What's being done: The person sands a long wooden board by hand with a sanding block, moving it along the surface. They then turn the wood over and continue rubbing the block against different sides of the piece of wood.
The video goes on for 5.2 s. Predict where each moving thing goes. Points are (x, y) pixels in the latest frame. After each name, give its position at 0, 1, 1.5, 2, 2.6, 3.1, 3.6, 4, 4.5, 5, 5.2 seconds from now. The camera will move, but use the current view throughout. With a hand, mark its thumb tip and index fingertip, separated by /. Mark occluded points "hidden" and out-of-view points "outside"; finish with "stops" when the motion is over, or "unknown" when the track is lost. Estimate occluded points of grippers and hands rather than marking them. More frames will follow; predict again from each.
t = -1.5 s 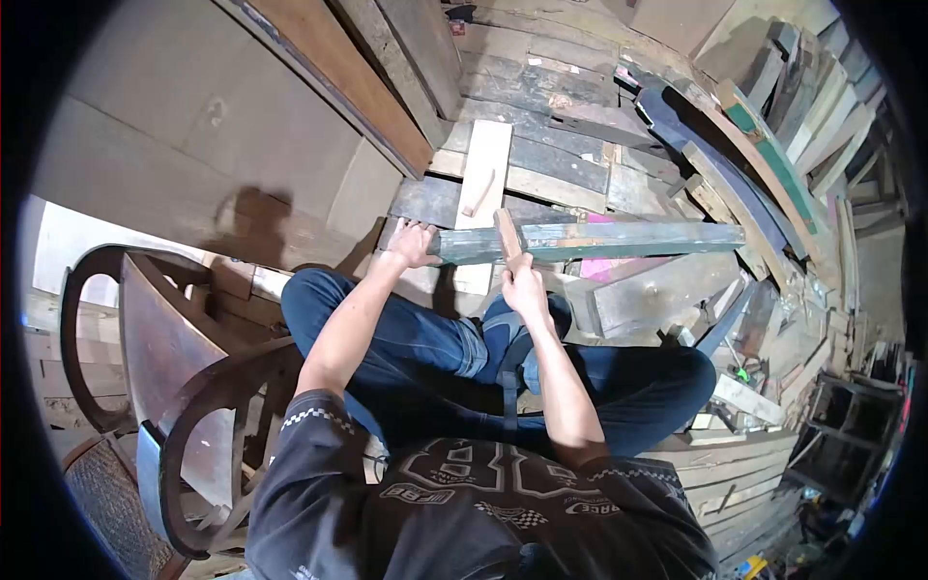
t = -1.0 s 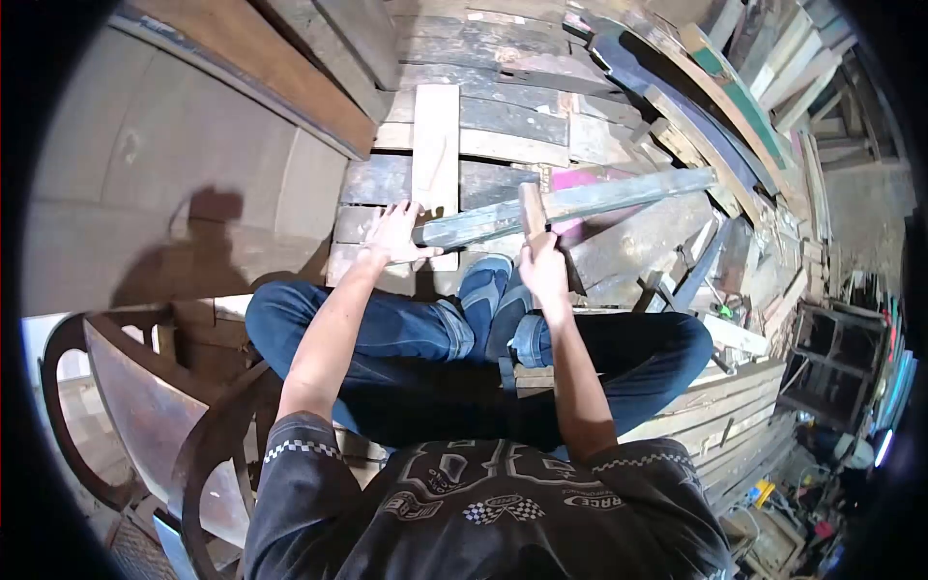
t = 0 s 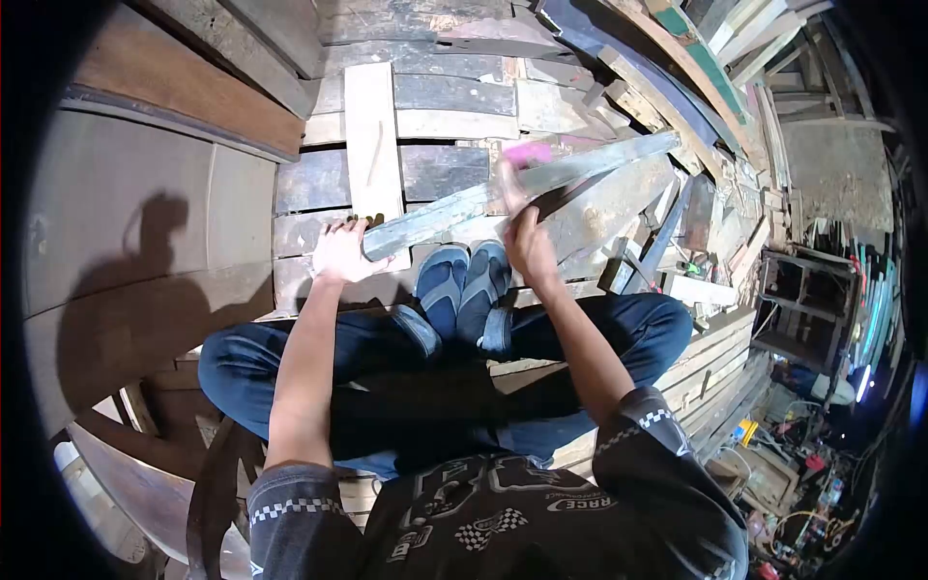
right hand: (505, 226)/(526, 219) (518, 240)/(535, 232) (532, 235)/(537, 206) (517, 233)/(524, 212) (527, 219)/(535, 186) (530, 206)/(533, 176) (524, 217)/(530, 193) (470, 285)/(473, 272) stops

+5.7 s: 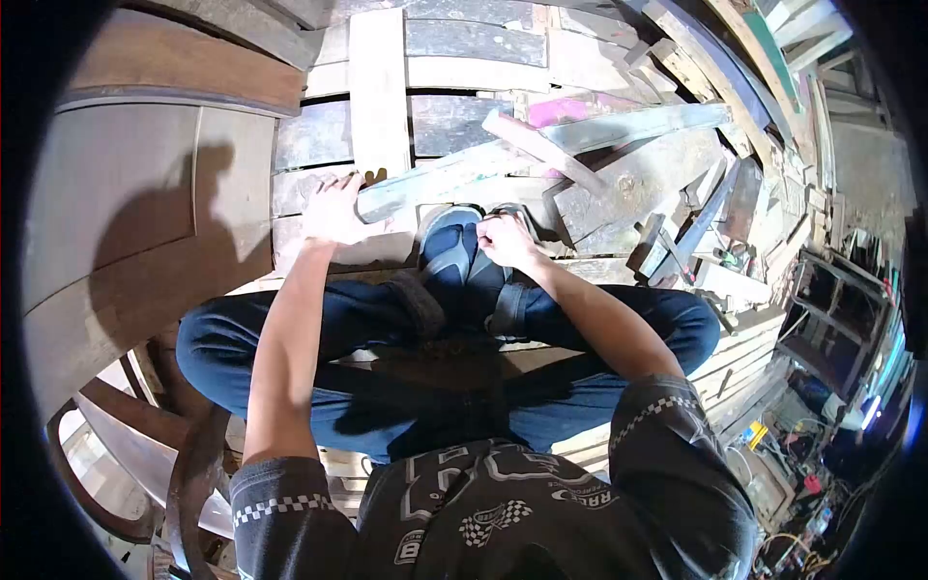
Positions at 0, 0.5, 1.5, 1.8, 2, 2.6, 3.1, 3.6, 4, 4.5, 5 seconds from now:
long wooden sanding block: (544, 149) (544, 149) (544, 149) (544, 149) (544, 149) (543, 148) (537, 146) (516, 171) (524, 164) (612, 138) (565, 151)
right hand: (483, 244)/(484, 242) (480, 237)/(481, 234) (475, 251)/(478, 248) (475, 250)/(475, 247) (478, 248)/(477, 246) (560, 174)/(577, 135) (543, 173)/(553, 139) (526, 202)/(542, 173) (545, 189)/(555, 153) (610, 156)/(626, 146) (577, 177)/(589, 148)

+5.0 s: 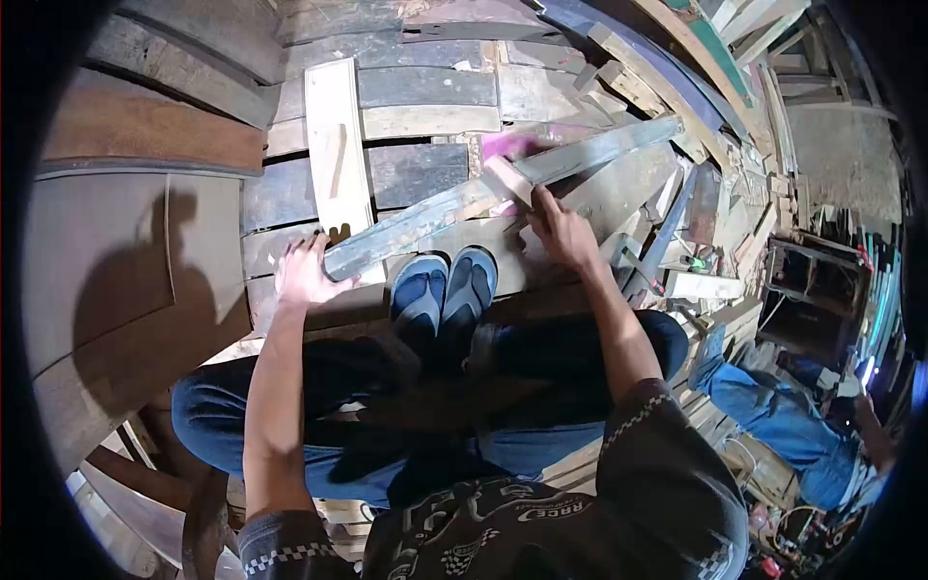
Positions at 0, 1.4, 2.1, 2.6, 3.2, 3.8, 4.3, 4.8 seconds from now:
long green-painted wooden board: (508, 183) (504, 176) (509, 178) (507, 161) (482, 166) (480, 166) (477, 160) (477, 160)
long wooden sanding block: (521, 188) (528, 183) (506, 181) (482, 172) (453, 177) (370, 237) (380, 245) (374, 245)
left hand: (355, 280)/(323, 239) (353, 275)/(326, 236) (354, 281)/(324, 241) (356, 284)/(326, 237) (305, 310)/(271, 261) (367, 304)/(367, 244) (375, 282)/(377, 244) (373, 282)/(377, 245)
right hand: (533, 217)/(542, 187) (544, 211)/(550, 191) (511, 215)/(525, 178) (499, 221)/(514, 194) (460, 242)/(472, 216) (379, 288)/(382, 247) (567, 446)/(567, 445) (536, 442)/(531, 441)

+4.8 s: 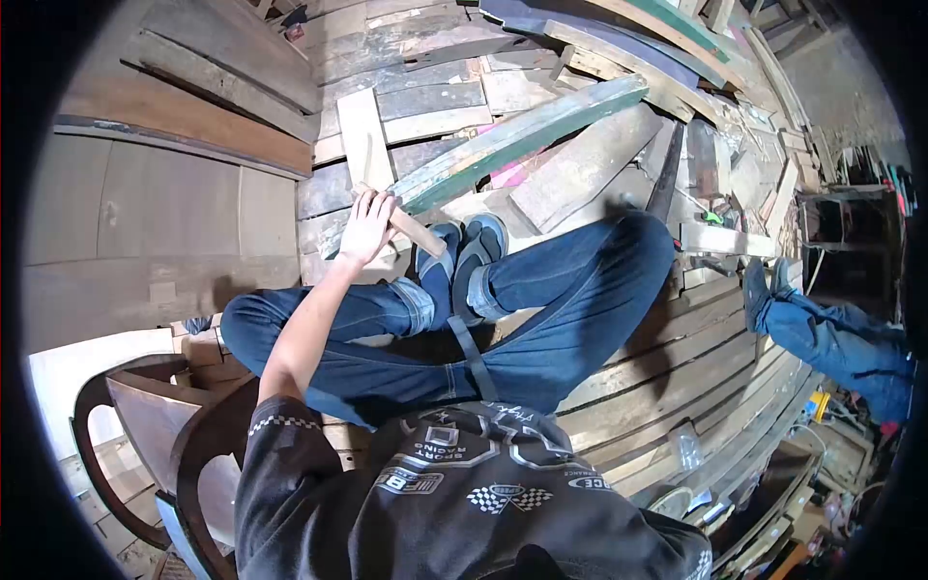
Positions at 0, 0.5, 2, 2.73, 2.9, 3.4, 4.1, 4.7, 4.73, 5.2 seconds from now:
long wooden sanding block: (402, 222) (401, 223) (379, 247) (386, 243) (392, 238) (396, 229) (402, 240) (395, 240) (397, 240) (407, 223)
left hand: (392, 229)/(392, 196) (390, 232)/(393, 198) (370, 433)/(352, 426) (400, 526)/(394, 512) (401, 511)/(397, 498) (421, 488)/(418, 478) (421, 483)/(420, 476) (408, 477)/(409, 472) (406, 476)/(408, 471) (343, 435)/(349, 433)
right hand: (566, 402)/(561, 402) (576, 403)/(571, 404) (406, 254)/(394, 233) (414, 254)/(410, 228) (421, 248)/(416, 225) (428, 239)/(422, 217) (425, 245)/(427, 227) (424, 246)/(422, 226) (425, 245)/(422, 225) (423, 226)/(426, 219)

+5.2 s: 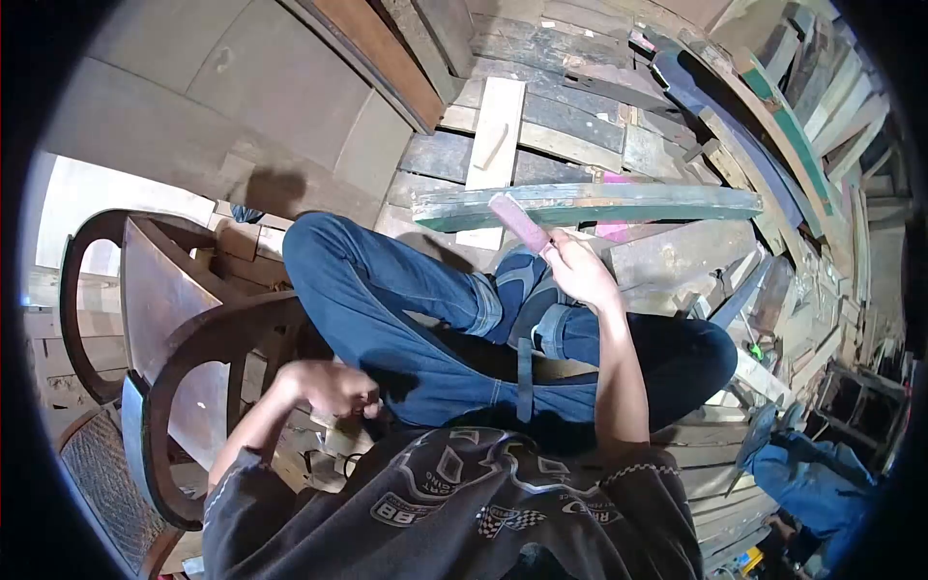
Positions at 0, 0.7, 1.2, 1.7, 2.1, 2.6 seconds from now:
long wooden sanding block: (531, 235) (508, 237) (528, 224) (530, 216) (529, 206) (562, 201)
left hand: (366, 405)/(371, 405) (426, 198)/(425, 174) (419, 164)/(401, 140) (410, 214)/(414, 183) (431, 228)/(437, 191) (427, 218)/(434, 192)
right hand: (546, 246)/(547, 240) (507, 225)/(505, 225) (526, 218)/(527, 205) (519, 237)/(541, 230) (516, 231)/(536, 220) (559, 232)/(571, 220)

